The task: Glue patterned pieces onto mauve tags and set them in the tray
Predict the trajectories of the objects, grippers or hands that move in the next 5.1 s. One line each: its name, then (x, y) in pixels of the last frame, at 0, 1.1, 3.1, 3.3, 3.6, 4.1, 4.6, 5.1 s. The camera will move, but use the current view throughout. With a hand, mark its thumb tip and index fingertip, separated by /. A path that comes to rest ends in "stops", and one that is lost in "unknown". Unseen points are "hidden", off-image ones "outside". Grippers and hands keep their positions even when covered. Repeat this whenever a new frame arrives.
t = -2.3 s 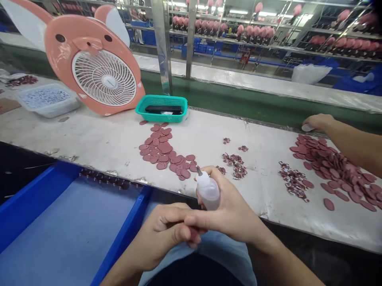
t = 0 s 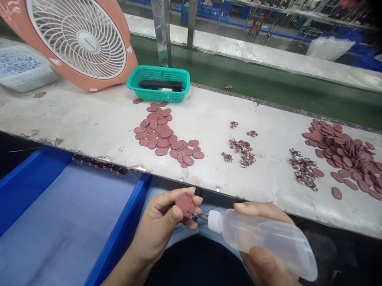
translucent glue bottle: (266, 241) (263, 238) (222, 127) stops
mauve oval tag: (185, 204) (185, 207) hidden hidden (184, 209) (182, 219) (183, 217) (179, 218)
small patterned piece: (252, 133) (252, 133) (249, 130) (250, 132) (210, 191) (192, 209) (191, 212) (187, 215)
right hand: (253, 256)/(241, 210) (244, 249)/(242, 205) (249, 126)/(249, 123) (251, 131)/(249, 130) (217, 198)/(210, 189) (191, 222)/(186, 216) (193, 221)/(186, 217) (188, 224)/(181, 223)

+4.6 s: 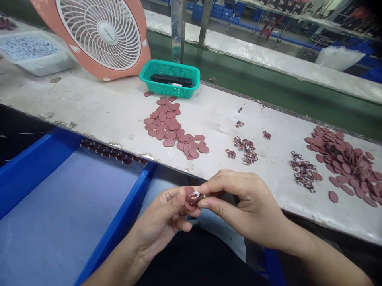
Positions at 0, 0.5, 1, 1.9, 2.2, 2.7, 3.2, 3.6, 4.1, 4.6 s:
mauve oval tag: (190, 199) (187, 198) (180, 199) (177, 195) (177, 197) (174, 198) (170, 176) (143, 178) (120, 165) (127, 166)
small patterned piece: (196, 197) (191, 200) (179, 204) (176, 199) (177, 203) (174, 202) (164, 185) (134, 188) (119, 169) (126, 169)
left hand: (189, 190)/(196, 201) (186, 192)/(192, 200) (180, 195)/(188, 198) (176, 192)/(181, 195) (176, 192)/(184, 197) (172, 192)/(185, 198) (157, 186)/(161, 188) (144, 185)/(145, 191) (123, 168)/(121, 169) (132, 166)/(129, 166)
right hand: (201, 200)/(196, 196) (197, 202)/(191, 200) (188, 206)/(181, 205) (182, 202)/(177, 198) (184, 207)/(175, 197) (183, 207)/(174, 198) (175, 190)/(171, 182) (147, 194)/(140, 186) (166, 208)/(159, 206) (173, 201)/(166, 200)

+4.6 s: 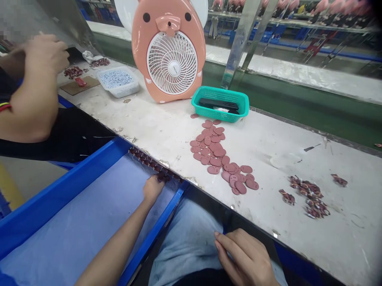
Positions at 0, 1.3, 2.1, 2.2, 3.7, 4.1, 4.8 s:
translucent glue bottle: (286, 160) (290, 156) (318, 234) (312, 236) outside outside outside
mauve oval tag: hidden hidden (252, 223) (265, 239) (237, 238) (239, 242) (239, 241)
left hand: (167, 178)/(164, 176) (240, 201)/(246, 186) (257, 224)/(251, 208) (261, 233)/(251, 208) (231, 235)/(238, 223) (237, 242)/(241, 226) (240, 242)/(242, 227)
right hand: (221, 241)/(214, 238) (271, 157)/(282, 148) (285, 235)/(283, 207) (282, 240)/(275, 211) outside/(314, 283) outside/(322, 282) outside/(326, 281)

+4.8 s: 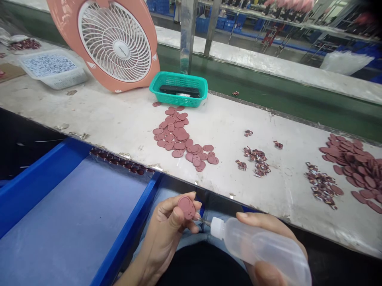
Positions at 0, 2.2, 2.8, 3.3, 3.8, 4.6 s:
translucent glue bottle: (263, 249) (230, 130) stops
mauve oval tag: (186, 208) hidden hidden hidden (209, 212) (215, 220)
small patterned piece: (278, 145) (278, 145) (278, 145) (280, 140) (240, 192) (221, 217)
small patterned piece: (235, 94) (235, 94) (288, 101) (256, 136) stops
right hand: (263, 269)/(244, 216) (256, 111)/(254, 107) (274, 110)/(276, 108) (278, 133)/(279, 131) (249, 195)/(230, 181) (231, 226)/(223, 218)

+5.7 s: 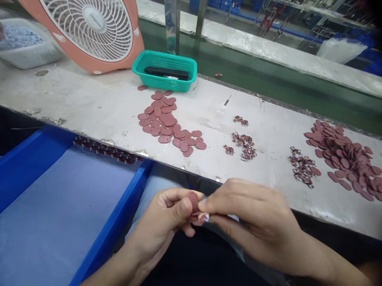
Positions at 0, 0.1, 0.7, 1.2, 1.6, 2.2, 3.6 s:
mauve oval tag: (193, 203) (193, 210) (186, 199) (180, 198) (173, 200) (167, 199) (127, 166)
small patterned piece: (202, 217) (207, 230) (198, 211) (193, 204) (184, 203) (180, 202) (128, 169)
left hand: (196, 197)/(201, 211) (199, 207)/(202, 216) (190, 192)/(195, 198) (184, 190)/(191, 192) (173, 191)/(183, 201) (159, 191)/(181, 195) (132, 167)/(130, 167)
right hand: (210, 216)/(196, 213) (215, 223)/(199, 220) (203, 207)/(190, 206) (197, 204)/(180, 203) (187, 211)/(170, 201) (174, 211)/(171, 191) (163, 200)/(156, 198)

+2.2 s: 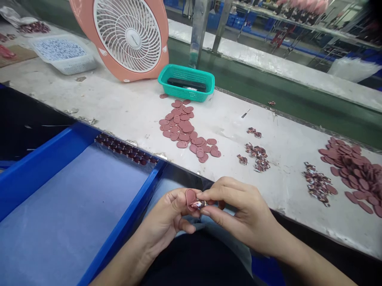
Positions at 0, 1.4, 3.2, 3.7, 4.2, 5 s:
translucent glue bottle: (235, 128) (235, 128) hidden hidden hidden (238, 174)
mauve oval tag: (192, 199) (141, 166) hidden hidden hidden hidden
mauve oval tag: hidden hidden hidden hidden (216, 194) (204, 188)
small patterned piece: (199, 204) (140, 168) hidden hidden hidden hidden
left hand: (186, 190)/(202, 197) (146, 167)/(143, 167) (201, 155)/(197, 154) (202, 162)/(198, 158) (216, 183)/(216, 191) (203, 180)/(208, 183)
right hand: (199, 211)/(196, 191) (181, 201)/(176, 198) unknown

